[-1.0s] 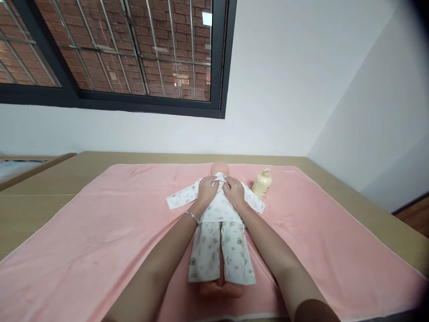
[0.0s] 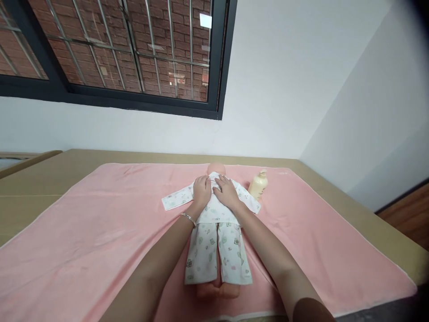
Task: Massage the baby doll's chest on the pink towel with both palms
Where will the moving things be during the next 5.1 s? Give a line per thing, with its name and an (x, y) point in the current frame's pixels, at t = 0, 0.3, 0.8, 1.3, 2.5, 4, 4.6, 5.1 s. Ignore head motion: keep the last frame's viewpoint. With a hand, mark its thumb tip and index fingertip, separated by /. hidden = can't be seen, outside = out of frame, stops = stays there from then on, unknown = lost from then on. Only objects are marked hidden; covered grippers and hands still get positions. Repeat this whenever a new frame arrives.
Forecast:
left hand: (208, 178)/(212, 179) (208, 178)/(211, 178) (209, 178)/(211, 179) (209, 179)/(211, 179) (209, 180)/(211, 179) (210, 182)/(211, 179) (223, 181)/(225, 177) (250, 172)/(257, 172)
right hand: (215, 187)/(214, 178) (224, 181)/(219, 174) (258, 173)/(258, 168) (263, 169)/(259, 167) (265, 169)/(261, 168) (262, 184)/(260, 172) (267, 177)/(266, 166) (259, 179)/(258, 170)

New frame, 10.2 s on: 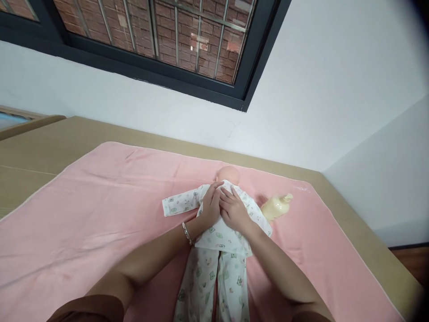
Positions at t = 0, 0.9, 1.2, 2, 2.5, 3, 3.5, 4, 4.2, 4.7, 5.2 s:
left hand: (219, 189)/(224, 185) (221, 194)/(224, 189) (221, 194)/(223, 186) (219, 198)/(220, 190) (221, 198)/(220, 196) (222, 199)/(224, 192) (220, 198)/(219, 193) (220, 198)/(221, 188) stops
right hand: (222, 205)/(213, 195) (234, 199)/(232, 192) (231, 194)/(233, 187) (228, 199)/(229, 191) (229, 199)/(227, 195) (231, 201)/(226, 192) stops

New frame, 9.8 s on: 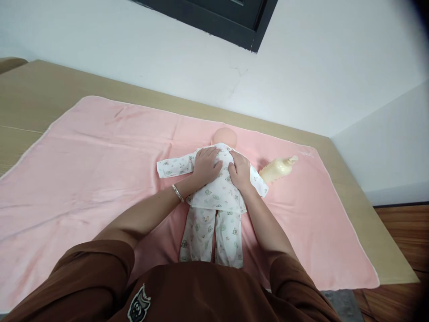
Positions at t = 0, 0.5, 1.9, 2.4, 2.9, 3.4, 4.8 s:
right hand: (231, 163)/(228, 152) (231, 164)/(227, 156) (230, 163)/(228, 152) (232, 163)/(229, 156) (231, 163)/(228, 151) (231, 164)/(226, 150) (222, 166)/(222, 153)

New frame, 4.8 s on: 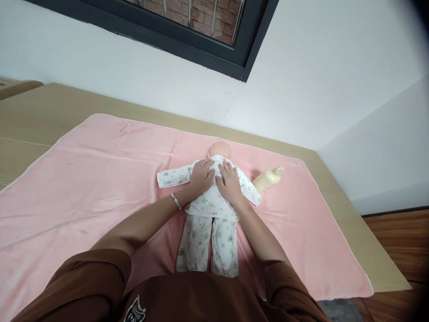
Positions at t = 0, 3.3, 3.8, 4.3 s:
left hand: (213, 169)/(215, 162) (228, 164)/(253, 158) (220, 165)/(250, 163) unknown
right hand: (218, 176)/(219, 164) (210, 232)/(223, 184) (197, 239)/(225, 186) (222, 193)/(248, 162)

